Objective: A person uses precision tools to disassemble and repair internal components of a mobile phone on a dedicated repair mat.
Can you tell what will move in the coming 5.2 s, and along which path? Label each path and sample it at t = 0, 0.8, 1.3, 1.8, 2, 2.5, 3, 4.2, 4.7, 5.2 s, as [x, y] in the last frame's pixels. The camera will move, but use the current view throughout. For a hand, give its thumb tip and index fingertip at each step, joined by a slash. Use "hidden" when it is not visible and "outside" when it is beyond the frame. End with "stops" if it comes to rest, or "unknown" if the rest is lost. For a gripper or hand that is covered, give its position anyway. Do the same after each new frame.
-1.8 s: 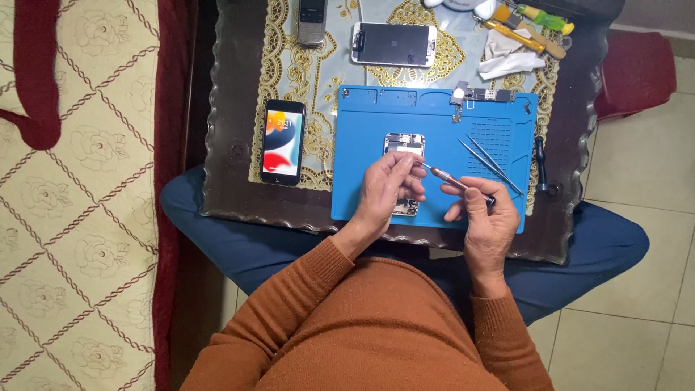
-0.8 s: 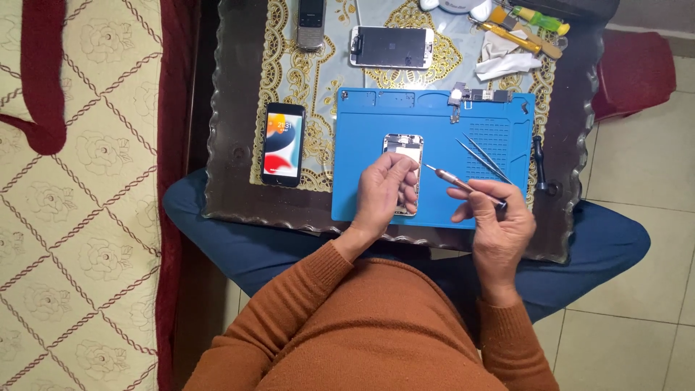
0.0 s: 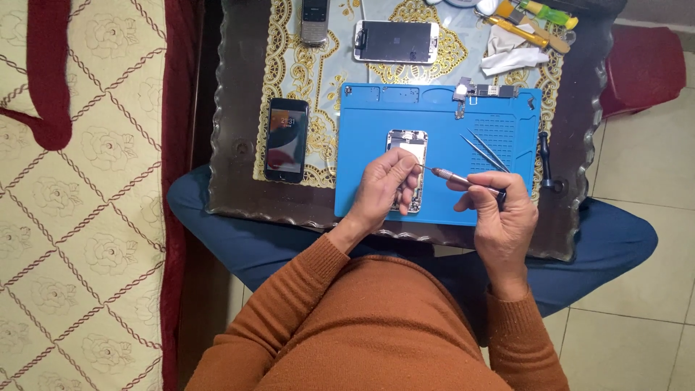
precision screwdriver with metal handle: [462, 181] [463, 181] [463, 181] [471, 164] [466, 146] [456, 138] [459, 148] [457, 163] stops
left hand: [409, 155]/[419, 169] [414, 158]/[423, 171] [415, 158]/[424, 171] [407, 178]/[404, 170] [411, 208]/[401, 176] [412, 208]/[403, 178] [402, 164]/[401, 165] [410, 148]/[417, 154] stops
right hand: [469, 181]/[467, 178] [475, 181]/[473, 181] [473, 180]/[472, 180] [476, 160]/[477, 163] [470, 142]/[473, 145] [461, 132]/[466, 135] [473, 146]/[470, 148] [473, 163]/[469, 165] stops

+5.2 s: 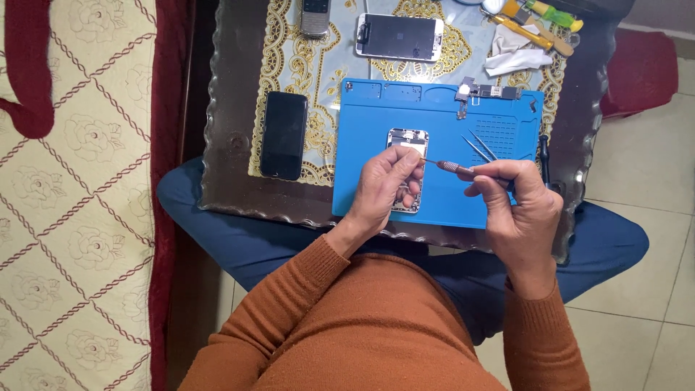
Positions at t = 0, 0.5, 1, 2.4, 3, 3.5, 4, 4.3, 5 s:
precision screwdriver with metal handle: [465, 172] [465, 172] [469, 159] [454, 147] [451, 144] [447, 133] stops
left hand: [413, 152]/[422, 162] [414, 153]/[423, 162] [412, 202]/[402, 186] [412, 213]/[407, 180] [412, 212]/[407, 180] [412, 213]/[405, 180] [411, 212]/[403, 185] stops
right hand: [479, 174]/[476, 174] [480, 174]/[478, 174] [484, 160]/[485, 159] [461, 148]/[464, 148] [453, 146]/[457, 143] [437, 130]/[446, 132] [441, 136]/[459, 125] [441, 132]/[468, 131] [436, 135]/[476, 139]

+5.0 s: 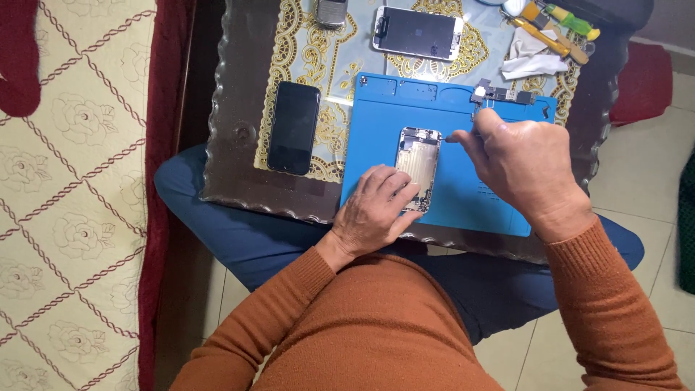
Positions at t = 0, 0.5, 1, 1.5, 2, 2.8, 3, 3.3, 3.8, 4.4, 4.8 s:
right hand: [453, 134]/[495, 141] [451, 133]/[496, 142] [455, 126]/[495, 138] [453, 136]/[489, 134] [460, 135]/[475, 124] [468, 122]/[488, 134] [468, 137]/[481, 130] [464, 134]/[479, 136] [468, 126]/[491, 144] [464, 120]/[482, 133] [468, 118]/[489, 125]

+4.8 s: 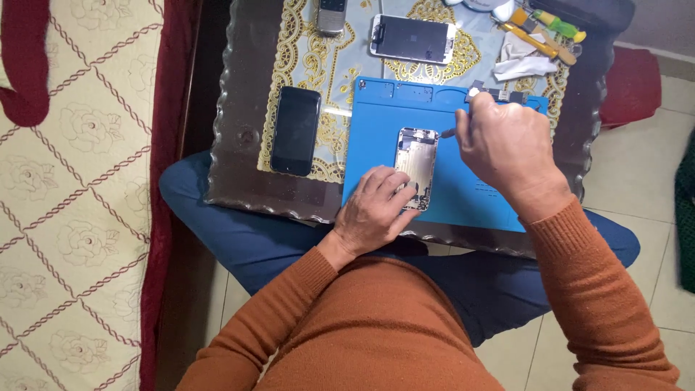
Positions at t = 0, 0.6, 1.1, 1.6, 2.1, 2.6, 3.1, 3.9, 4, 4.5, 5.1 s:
precision screwdriver with metal handle: [453, 133] [490, 147] [489, 176] [491, 171] [501, 170] stops
small black and silver phone component: [474, 90] [474, 90] [474, 90] [474, 90] [474, 90] [474, 90] [474, 90] [478, 88] [479, 92] [452, 148] [449, 164]
left hand: [420, 209]/[413, 190] [416, 210]/[399, 197] [411, 207]/[391, 186] [416, 208]/[396, 185] [416, 208]/[393, 194] [415, 209]/[393, 191] [417, 209]/[394, 192] [416, 209]/[394, 192] [417, 209]/[395, 192] [416, 210]/[396, 193] [415, 193]/[403, 183]
right hand: [463, 117]/[483, 123] [493, 143]/[513, 159] [465, 194]/[465, 178] [469, 189]/[464, 179] [483, 195]/[472, 180] [481, 192]/[475, 179] [491, 112]/[502, 96] [472, 97]/[484, 81] [475, 93]/[485, 88] [461, 145]/[470, 130] [455, 174]/[461, 167]

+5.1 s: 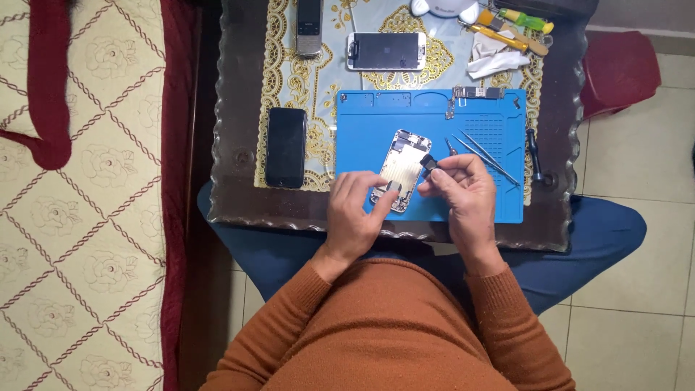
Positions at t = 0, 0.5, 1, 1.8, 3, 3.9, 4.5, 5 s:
small black and silver phone component: [429, 163] [413, 176] [408, 181] [420, 176] [413, 151] [404, 179] [406, 178] [399, 144]
left hand: [397, 193]/[385, 185] [405, 177]/[407, 177] [401, 178]/[399, 184] [386, 163]/[381, 164] [390, 155]/[387, 153] [408, 167]/[405, 171] [399, 155]/[402, 157] [390, 153]/[386, 141]
right hand: [436, 171]/[442, 164] [414, 187]/[423, 179] [419, 195]/[429, 181] [416, 188]/[426, 167] [411, 162]/[426, 141] [412, 180]/[414, 176] [418, 181]/[418, 179] [411, 147]/[416, 143]

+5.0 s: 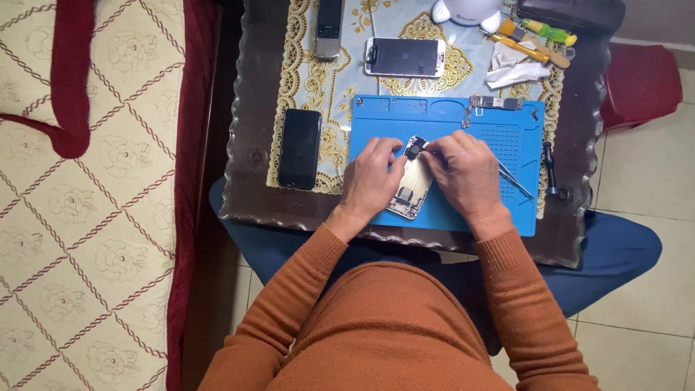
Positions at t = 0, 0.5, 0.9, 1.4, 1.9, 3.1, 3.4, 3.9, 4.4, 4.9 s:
precision screwdriver with metal handle: hidden hidden hidden [480, 165] [480, 167] [486, 178] [478, 179] [467, 171] [464, 172] [469, 177]
right hand: [426, 153]/[431, 150] [423, 152]/[428, 147] [438, 157]/[435, 156] [474, 182]/[468, 180] [477, 185]/[477, 175] [477, 188]/[480, 178] [475, 187]/[479, 174] [475, 187]/[473, 176] [470, 189]/[470, 179] [473, 192]/[476, 181]

